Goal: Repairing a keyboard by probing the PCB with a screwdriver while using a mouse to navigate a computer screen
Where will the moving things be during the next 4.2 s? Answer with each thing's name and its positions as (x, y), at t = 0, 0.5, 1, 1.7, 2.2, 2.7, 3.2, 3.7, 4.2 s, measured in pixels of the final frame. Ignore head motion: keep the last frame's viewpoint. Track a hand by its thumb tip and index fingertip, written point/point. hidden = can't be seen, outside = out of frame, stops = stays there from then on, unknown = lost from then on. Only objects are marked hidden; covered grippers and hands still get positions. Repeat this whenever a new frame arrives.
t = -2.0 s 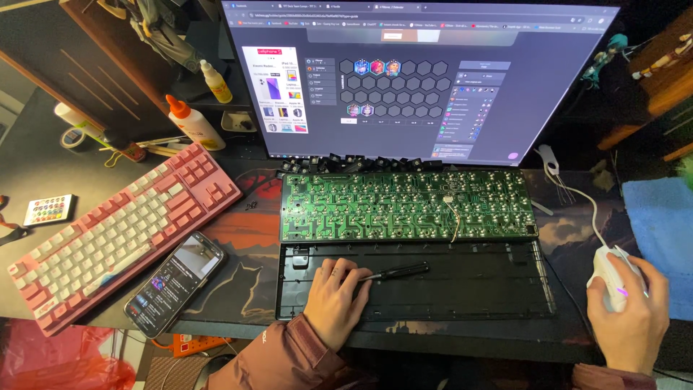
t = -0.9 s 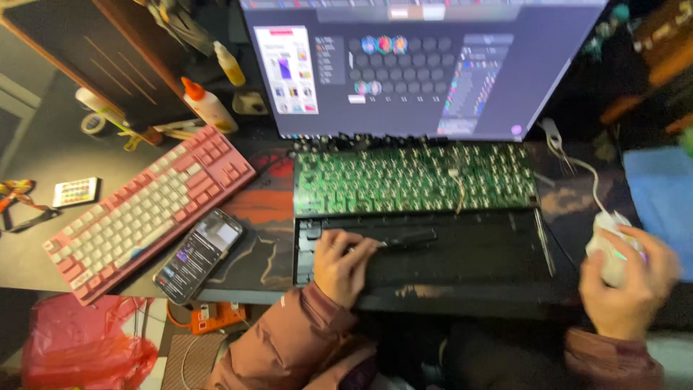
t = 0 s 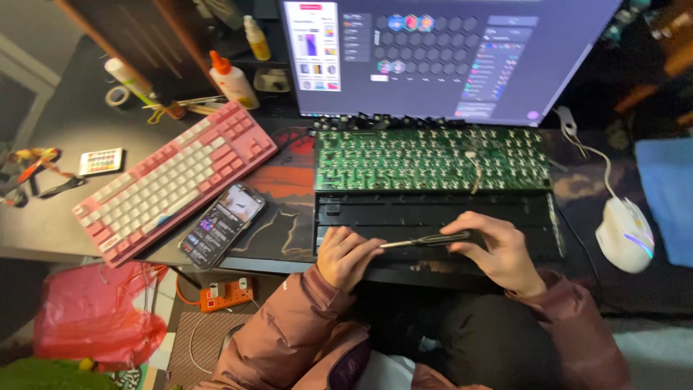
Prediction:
black-handled screwdriver: (429, 241) (503, 179) (524, 156) (498, 163) (461, 155) (474, 151) (468, 145) (471, 144) (483, 140)
left hand: (382, 246)/(384, 241) (371, 245)/(354, 258) (348, 221)/(347, 234) (337, 207)/(327, 177) (336, 208)/(332, 182) (338, 207)/(337, 186) stops
right hand: (446, 246)/(440, 230) (531, 169)/(527, 163) (556, 148)/(547, 144) (479, 162)/(494, 158) (475, 146)/(457, 152) (479, 152)/(483, 150) (490, 127)/(458, 137) (490, 123)/(468, 144) (490, 131)/(487, 131)

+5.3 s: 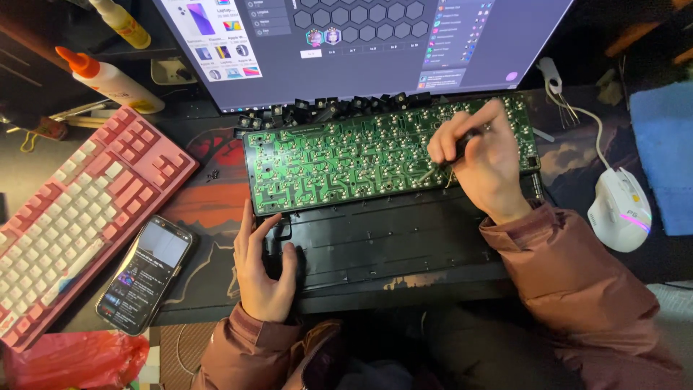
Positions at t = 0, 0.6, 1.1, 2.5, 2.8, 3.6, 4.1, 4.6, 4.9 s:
black-handled screwdriver: (456, 149) (491, 128) (469, 135) (478, 134) (476, 143) (487, 134) (489, 141) (485, 145) (474, 142)
right hand: (474, 142)/(463, 135) (530, 103)/(511, 105) (491, 114)/(478, 108) (522, 105)/(477, 133) (524, 119)/(469, 125) (514, 113)/(488, 124) (540, 108)/(479, 124) (539, 110)/(470, 143) (491, 130)/(477, 130)

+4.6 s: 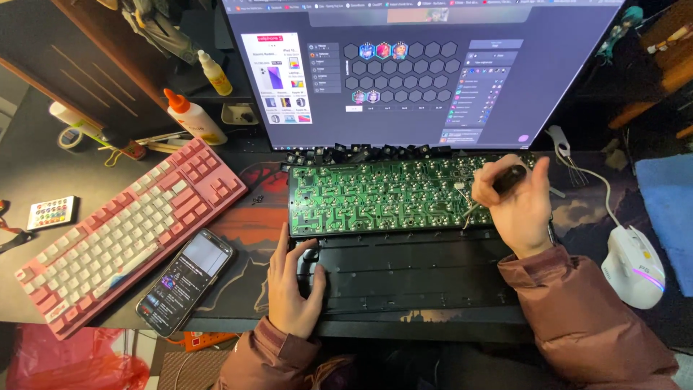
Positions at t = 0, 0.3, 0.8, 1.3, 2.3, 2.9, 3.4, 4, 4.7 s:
black-handled screwdriver: (499, 185) (490, 183) (499, 171) (495, 175) (491, 188) (498, 186) (507, 183) (506, 185) (516, 186)
left hand: (318, 267)/(316, 246) (320, 268)/(318, 245) (324, 264)/(309, 235) (321, 264)/(302, 234) (302, 247)/(297, 224) stops
right hand: (543, 159)/(486, 184) (503, 173)/(493, 174) (520, 164)/(512, 162) (542, 155)/(501, 156) (514, 174)/(497, 176) (533, 160)/(497, 173) (545, 156)/(506, 176) (547, 163)/(507, 176) (528, 169)/(520, 181)

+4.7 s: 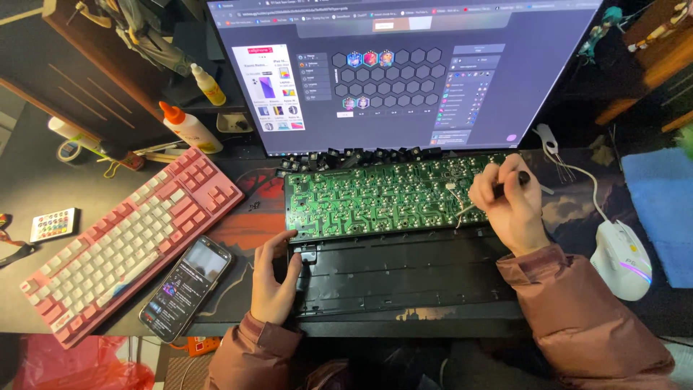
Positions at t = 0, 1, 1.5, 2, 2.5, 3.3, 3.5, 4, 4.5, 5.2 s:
right hand: (510, 174)/(503, 185) (536, 161)/(495, 187) (525, 169)/(497, 186) (523, 172)/(498, 178) (532, 161)/(495, 189) (536, 163)/(498, 188) (518, 179)/(500, 180) (535, 167)/(495, 187) (525, 174)/(497, 190) (534, 171)/(500, 185)

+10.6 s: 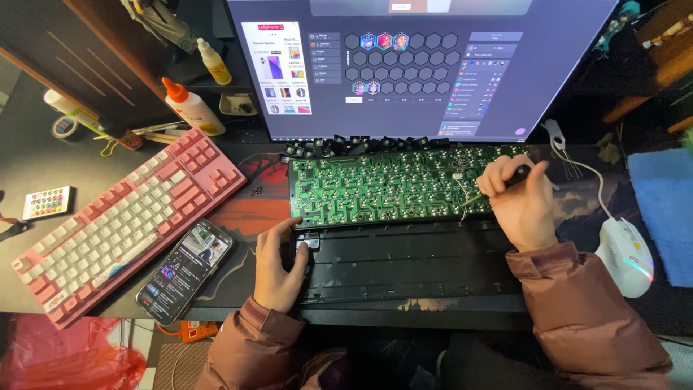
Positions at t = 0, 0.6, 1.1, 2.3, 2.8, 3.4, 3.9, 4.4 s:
black-handled screwdriver: (502, 185) (502, 181) (506, 182) (501, 182) (513, 177) (539, 177) (527, 179) (531, 178)
right hand: (547, 160)/(508, 178) (543, 162)/(510, 171) (554, 157)/(511, 173) (537, 162)/(506, 173) (539, 163)/(506, 172) (575, 154)/(541, 157) (554, 153)/(540, 160) (584, 155)/(534, 160)

